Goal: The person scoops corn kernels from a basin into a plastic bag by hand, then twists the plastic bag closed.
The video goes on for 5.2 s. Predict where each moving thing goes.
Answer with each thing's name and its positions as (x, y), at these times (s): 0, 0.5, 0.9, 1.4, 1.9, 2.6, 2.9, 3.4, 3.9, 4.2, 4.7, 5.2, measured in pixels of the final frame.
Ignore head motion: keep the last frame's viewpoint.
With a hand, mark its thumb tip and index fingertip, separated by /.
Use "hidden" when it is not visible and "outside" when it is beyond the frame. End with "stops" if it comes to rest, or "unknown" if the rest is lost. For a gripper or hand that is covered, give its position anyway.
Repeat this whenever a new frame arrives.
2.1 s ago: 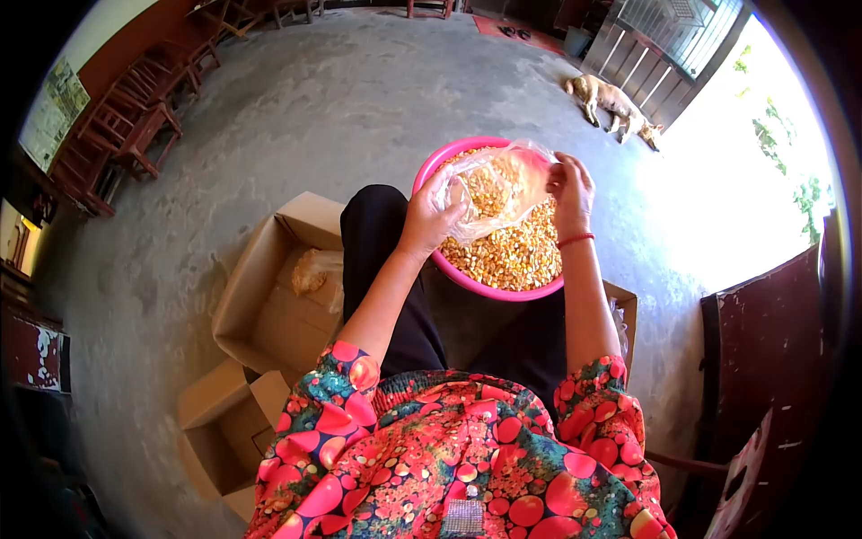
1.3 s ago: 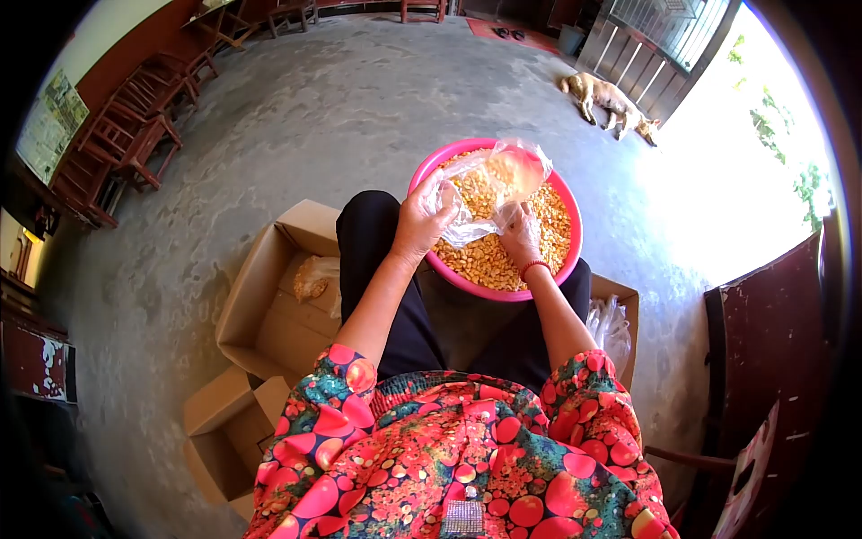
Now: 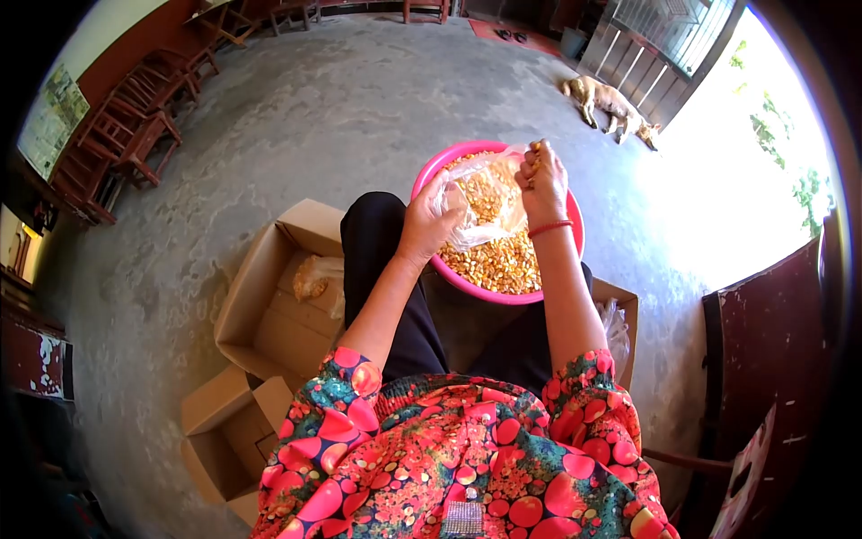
clear plastic bag: (485, 197) (484, 198) (488, 190) (488, 191) (490, 187) (489, 163) (499, 148) (503, 161) (506, 163) (508, 162) (510, 170) (509, 170)
left hand: (462, 207)/(448, 172) (453, 213)/(466, 179) (447, 219)/(463, 195) (430, 209)/(438, 176) (435, 206)/(444, 174) (436, 154)/(448, 137) (450, 137)/(453, 116) (464, 155)/(478, 147) (469, 155)/(485, 141) (471, 150)/(484, 135) stops
right hand: (543, 139)/(534, 147) (486, 181)/(480, 176) (502, 153)/(521, 130) (572, 180)/(564, 180) (568, 209)/(562, 210) (543, 137)/(536, 141) (560, 140)/(553, 134) (554, 164)/(543, 156) (538, 153)/(533, 150) (555, 141)/(556, 132) (550, 156)/(544, 154) (550, 160)/(544, 155)

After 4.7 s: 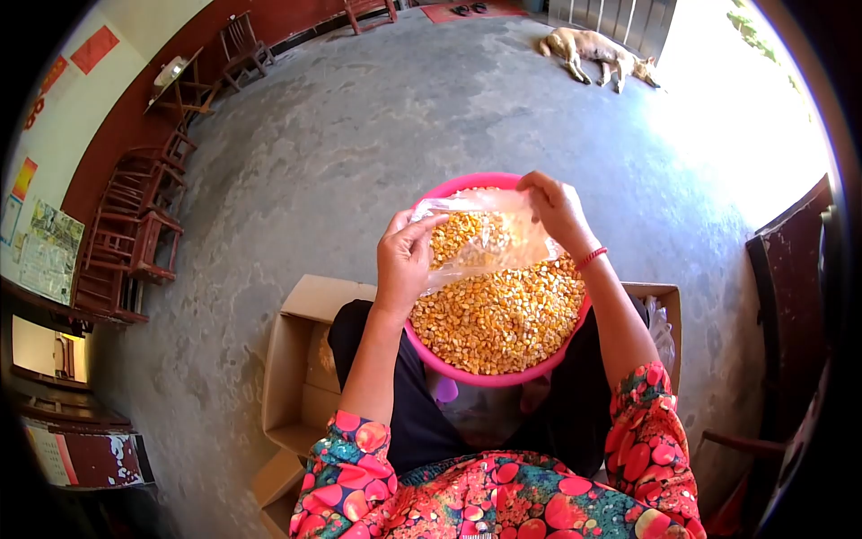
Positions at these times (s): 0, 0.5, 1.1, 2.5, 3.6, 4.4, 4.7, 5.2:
clear plastic bag: (480, 236) (479, 235) (483, 227) (496, 223) (493, 234) (492, 234) (493, 234) (485, 236)
left hand: (430, 231)/(442, 216) (422, 228)/(436, 214) (445, 242)/(437, 194) (445, 255)/(450, 214) (437, 252)/(439, 208) (442, 263)/(454, 241) (450, 264)/(454, 235) (451, 267)/(454, 230)
right hand: (530, 193)/(522, 191) (532, 195)/(523, 190) (517, 228)/(516, 204) (471, 279)/(479, 301) (451, 349)/(439, 342) (460, 326)/(467, 318) (455, 317)/(467, 309) (512, 203)/(512, 230)

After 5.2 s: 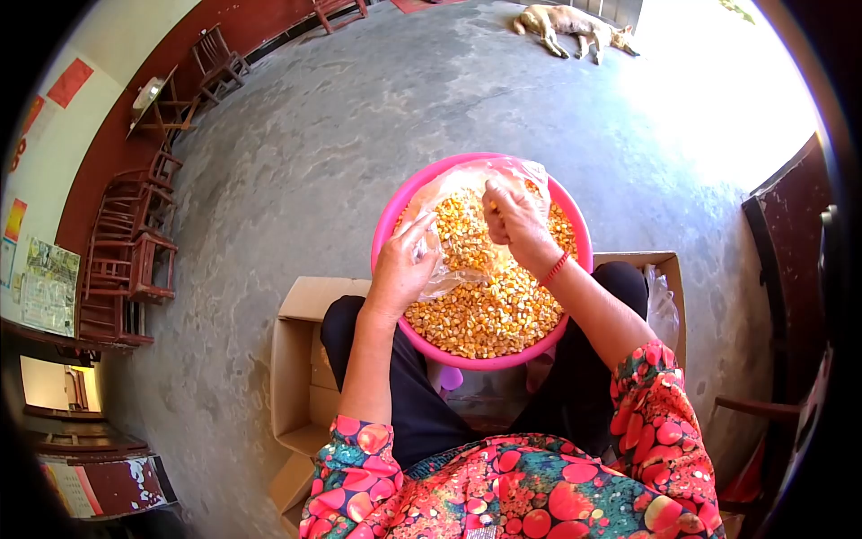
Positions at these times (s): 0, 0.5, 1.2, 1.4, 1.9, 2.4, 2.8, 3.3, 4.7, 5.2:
clear plastic bag: (466, 218) (479, 203) (475, 218) (475, 219) (475, 216) (460, 214) (461, 220) (448, 220) (468, 217) (467, 215)
left hand: (434, 253)/(434, 215) (430, 247)/(429, 208) (438, 259)/(432, 207) (438, 270)/(430, 214) (425, 250)/(428, 218) (413, 232)/(418, 214) (441, 249)/(431, 210) (396, 226)/(379, 201) (423, 243)/(415, 199) (416, 244)/(414, 202)
right hand: (490, 181)/(492, 209) (448, 219)/(439, 232) (455, 333)/(438, 325) (454, 327)/(452, 319) (447, 308)/(453, 302) (458, 231)/(462, 250) (472, 180)/(466, 197) (474, 258)/(477, 249) (471, 277)/(474, 265) (454, 302)/(455, 292)

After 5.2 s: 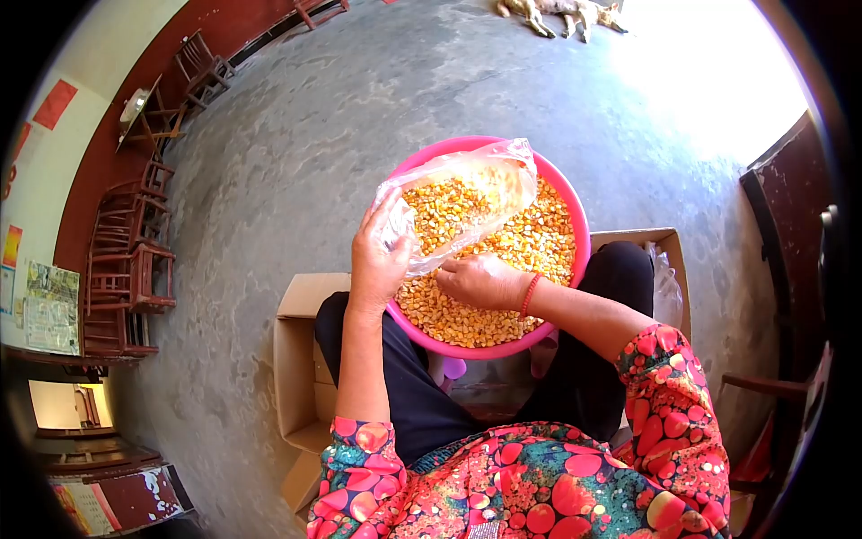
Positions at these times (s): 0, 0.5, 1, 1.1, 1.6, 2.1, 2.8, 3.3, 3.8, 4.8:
left hand: (404, 235)/(399, 192) (417, 245)/(414, 205) (426, 243)/(419, 196) (423, 239)/(416, 193) (404, 233)/(392, 190) stops
right hand: (449, 292)/(449, 281) (456, 242)/(465, 261) (451, 170)/(439, 181) (439, 194)/(429, 199) (471, 237)/(478, 237) (425, 316)/(414, 309) (440, 302)/(447, 297) (469, 175)/(469, 201) (438, 214)/(427, 220) (435, 309)/(443, 302)

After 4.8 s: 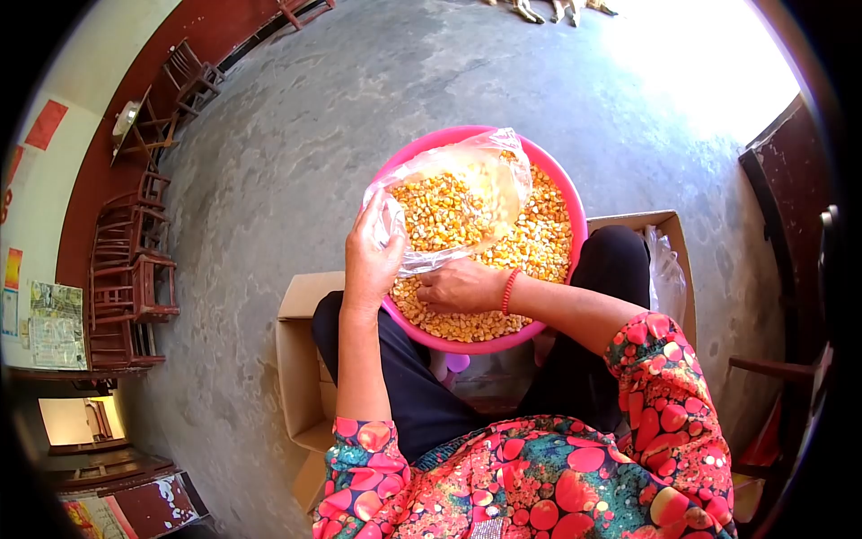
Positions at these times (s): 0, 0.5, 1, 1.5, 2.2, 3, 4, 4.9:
left hand: (395, 230)/(383, 189) (393, 232)/(381, 189) (401, 220)/(389, 189) (389, 230)/(383, 187) (392, 224)/(384, 188) (389, 218)/(361, 189) (387, 211)/(377, 194) (376, 208)/(384, 201)
right hand: (430, 304)/(438, 297) (408, 276)/(413, 275) (462, 169)/(456, 178) (423, 221)/(416, 226) (430, 308)/(428, 303) (414, 269)/(423, 275) (439, 289)/(435, 289) (434, 311)/(439, 302)

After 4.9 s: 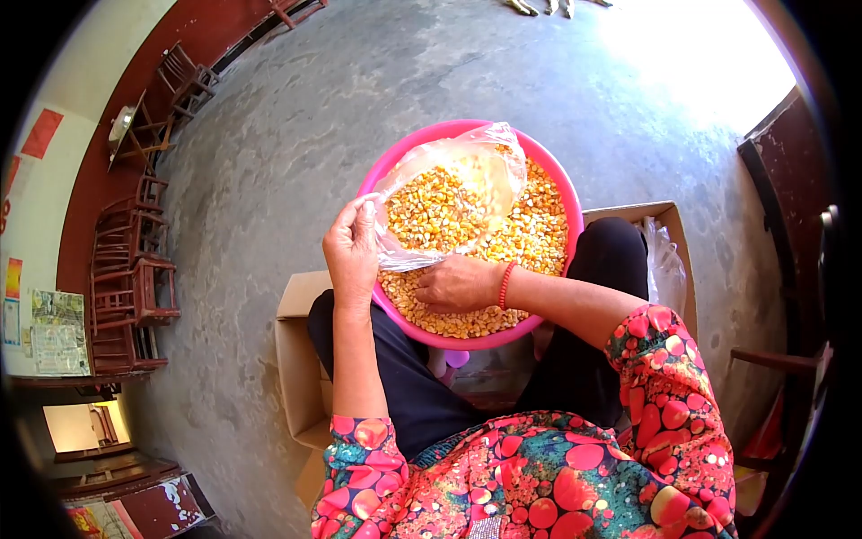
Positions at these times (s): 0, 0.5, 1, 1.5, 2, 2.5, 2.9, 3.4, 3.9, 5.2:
left hand: (367, 205)/(375, 199) (372, 210)/(364, 180) (389, 218)/(388, 198) (381, 215)/(373, 192) (380, 211)/(371, 189) (380, 214)/(371, 192) (380, 213)/(371, 191) (377, 220)/(374, 193) (376, 214)/(369, 192) (355, 236)/(367, 204)
right hand: (429, 308)/(434, 299) (408, 255)/(411, 267) (437, 157)/(432, 175) (440, 250)/(438, 252) (435, 310)/(424, 301) (439, 300)/(437, 298) (427, 257)/(423, 265) (465, 246)/(458, 248) (474, 310)/(449, 301) (428, 251)/(417, 251)

